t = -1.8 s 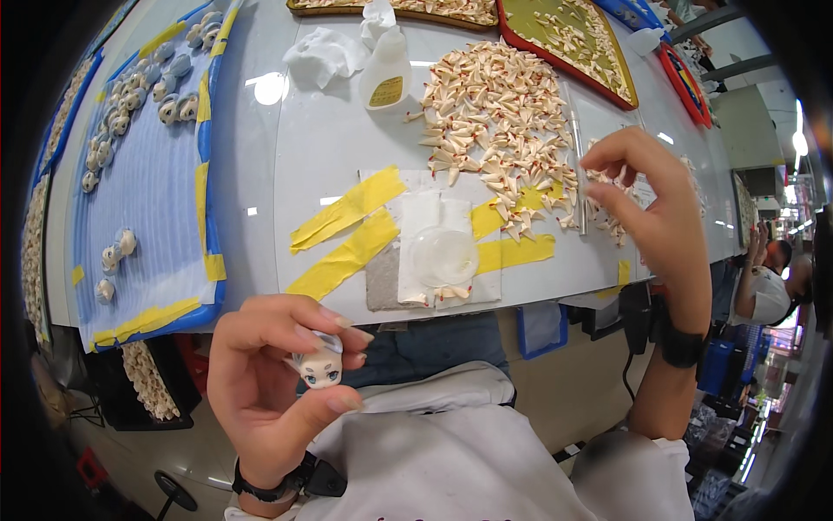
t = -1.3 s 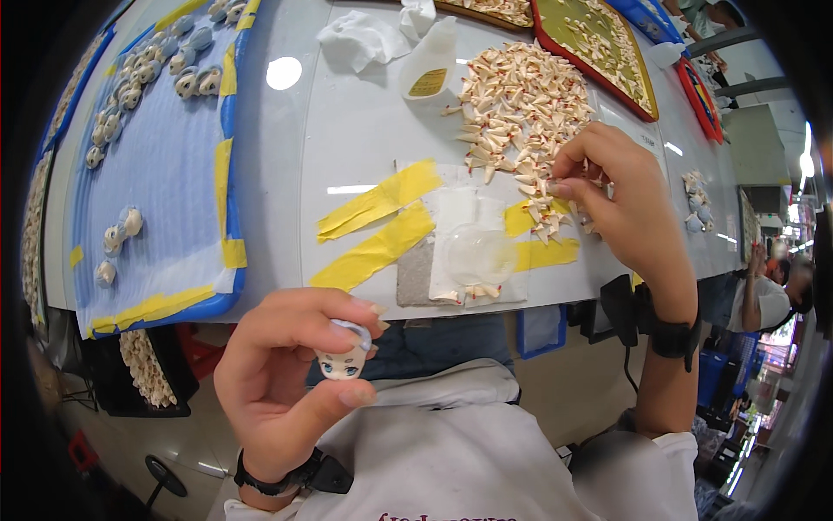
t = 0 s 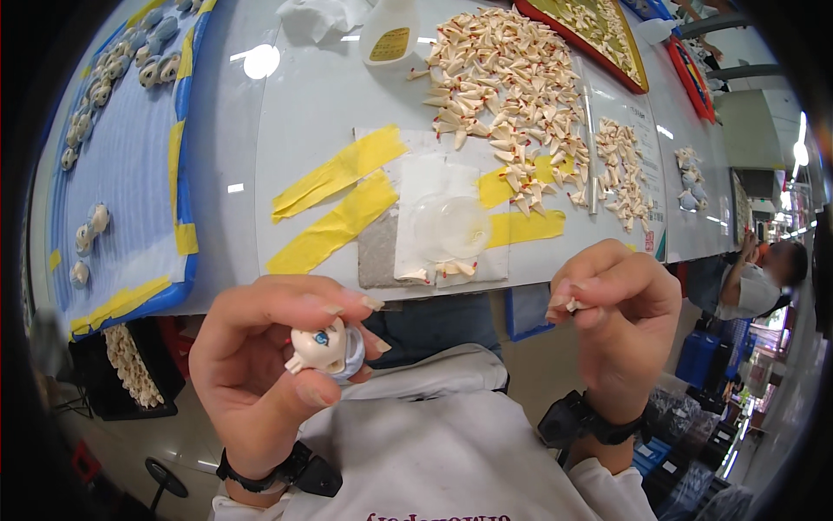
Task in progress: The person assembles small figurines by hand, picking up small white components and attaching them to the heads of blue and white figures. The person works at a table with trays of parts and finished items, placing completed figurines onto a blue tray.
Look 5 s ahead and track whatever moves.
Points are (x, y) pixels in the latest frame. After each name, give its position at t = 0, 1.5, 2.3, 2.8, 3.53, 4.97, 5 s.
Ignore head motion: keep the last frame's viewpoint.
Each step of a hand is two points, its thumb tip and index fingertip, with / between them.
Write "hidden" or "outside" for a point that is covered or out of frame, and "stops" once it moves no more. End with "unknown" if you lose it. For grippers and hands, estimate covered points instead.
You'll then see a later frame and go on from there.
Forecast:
blue-haired figurine head: (327, 349) (407, 361) (412, 363) (411, 370) (466, 369) hidden hidden
blue-haired figurine head: (85, 237) (85, 237) (85, 237) (85, 237) (85, 237) (81, 199) (71, 214)
small white ear piece with red tip: (573, 305) (448, 356) (449, 362) (439, 364) hidden hidden hidden
left hand: (332, 392)/(308, 293) (453, 436)/(402, 296) (446, 438)/(401, 316) (445, 426)/(385, 337) (463, 392)/(458, 379) (87, 232)/(75, 198) (83, 238)/(66, 206)
right hand: (565, 324)/(584, 296) (473, 355)/(489, 355) (467, 351)/(479, 357) (464, 347)/(472, 351) (481, 419)/(488, 300) (657, 167)/(661, 160) (667, 174)/(671, 167)

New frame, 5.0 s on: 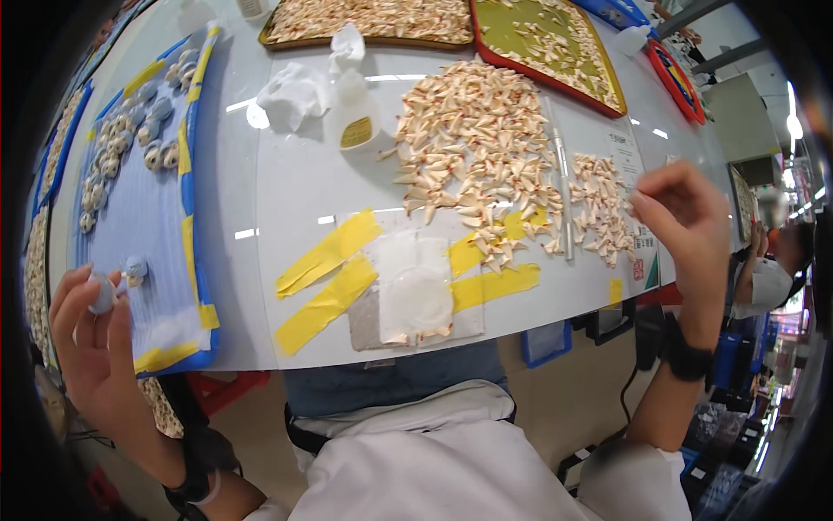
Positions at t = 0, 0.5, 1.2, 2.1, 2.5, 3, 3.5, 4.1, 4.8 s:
blue-haired figurine head: (100, 294) (281, 397) (278, 390) (339, 411) (357, 417) (340, 401) (325, 386) (322, 388) (337, 413)
small white ear piece with red tip: (631, 198) (566, 293) (448, 296) (462, 422) (423, 436) (415, 427) (358, 395) (349, 398) (364, 413)
left hand: (112, 311)/(93, 286) (307, 434)/(279, 365) (376, 464)/(339, 381) (405, 457)/(372, 367) (418, 450)/(389, 381) (425, 434)/(401, 398) (375, 408)/(329, 360) (369, 407)/(328, 362) (378, 423)/(342, 380)
right hand: (643, 202)/(647, 193) (568, 305)/(579, 281) (468, 299)/(478, 277) (452, 433)/(490, 398) (426, 444)/(448, 415) (431, 397)/(433, 421) (565, 217)/(558, 196) (541, 190)/(544, 181) (553, 166)/(552, 155)

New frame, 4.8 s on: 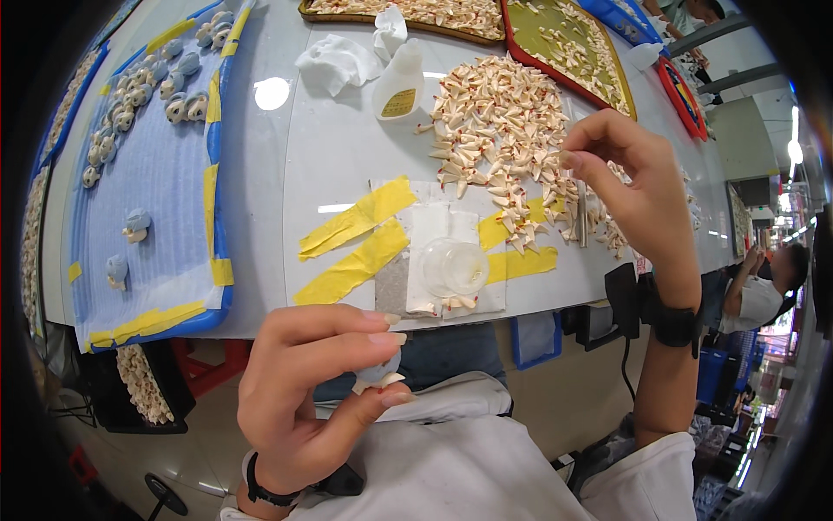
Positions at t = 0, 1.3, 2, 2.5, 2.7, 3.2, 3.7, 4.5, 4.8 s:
blue-haired figurine head: (377, 369) (387, 376) (401, 397) (413, 373) (414, 370) (422, 383) (427, 383) (691, 209) hidden
small white ear piece with red tip: (392, 379) (373, 394) (379, 380) (383, 368) (384, 363) (390, 383) (399, 392) hidden hidden
small white ear piece with red tip: (565, 158) (661, 291) (500, 261) (484, 263) (511, 283) (446, 385) (460, 386) hidden hidden
left hand: (401, 393)/(375, 340) (417, 413)/(387, 364) (422, 424)/(394, 372) (441, 424)/(407, 343) (448, 432)/(407, 329) (442, 454)/(395, 347) (470, 444)/(380, 302) (118, 290)/(117, 265) (123, 264)/(125, 239)
right hand: (578, 159)/(577, 150) (657, 297)/(668, 287) (529, 270)/(526, 254) (525, 267)/(516, 258) (521, 288)/(539, 276) (456, 390)/(472, 381) (460, 426)/(481, 372) (686, 219)/(691, 195) (641, 212)/(641, 199)

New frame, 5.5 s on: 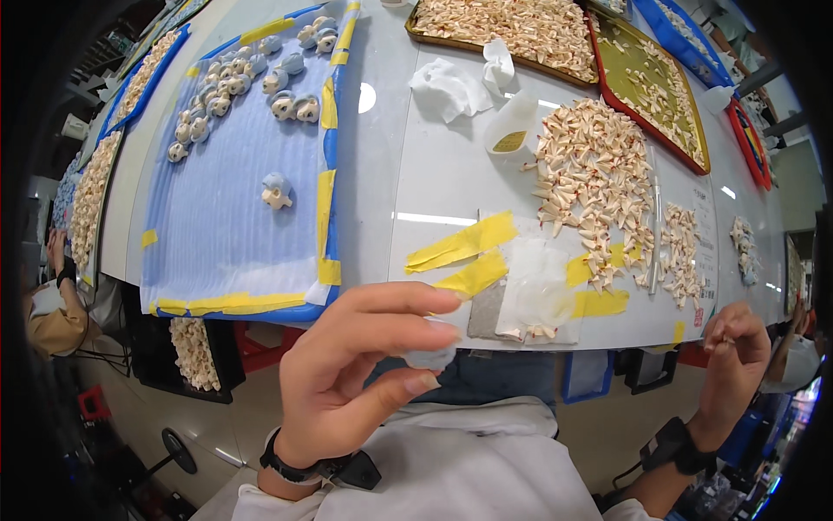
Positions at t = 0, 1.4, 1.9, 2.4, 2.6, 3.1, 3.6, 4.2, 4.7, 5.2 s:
blue-haired figurine head: (428, 353) (486, 374) (504, 385) (513, 409) (483, 382) (441, 359) (463, 358) (465, 384) (462, 410) (517, 413)
small white ear piece with red tip: (722, 341) (568, 302) (544, 414) (532, 405) (507, 388) (438, 370) (441, 380) (445, 390) (472, 420) hidden
left hand: (431, 385)/(440, 323) (500, 432)/(483, 339) (525, 443)/(506, 345) (514, 429)/(513, 379) (508, 418)/(481, 346) (481, 415)/(445, 330) (494, 433)/(466, 374) (487, 421)/(464, 377) (470, 459)/(465, 440) (503, 447)/(500, 386)
right hand: (719, 345)/(725, 330) (584, 302)/(595, 287) (536, 424)/(577, 394) (519, 401)/(546, 401) (615, 337)/(635, 321) (643, 252)/(643, 242) (621, 250)/(622, 241) (650, 234)/(642, 219) (730, 311)/(726, 308) (712, 418)/(715, 398)

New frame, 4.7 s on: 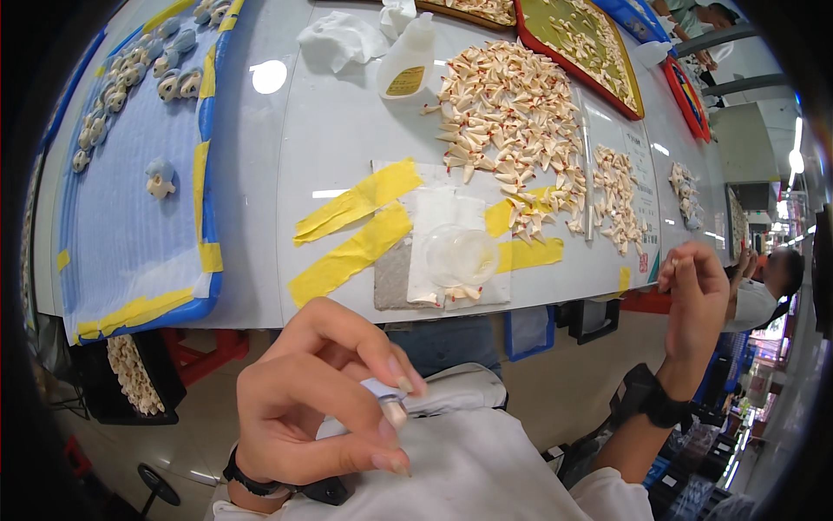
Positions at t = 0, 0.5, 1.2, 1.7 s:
blue-haired figurine head: (381, 401) (437, 400) (390, 372) (396, 351)
small white ear piece with red tip: (394, 413) hidden hidden (364, 349)
small white ear piece with red tip: (675, 263) (660, 266) (624, 271) (484, 257)
left hand: (403, 459)/(389, 439) (438, 440)/(419, 368) (398, 428)/(368, 330) (424, 412)/(385, 306)
right hand: (682, 255)/(677, 253) (680, 369)/(679, 347) (621, 275)/(644, 264) (523, 263)/(521, 253)

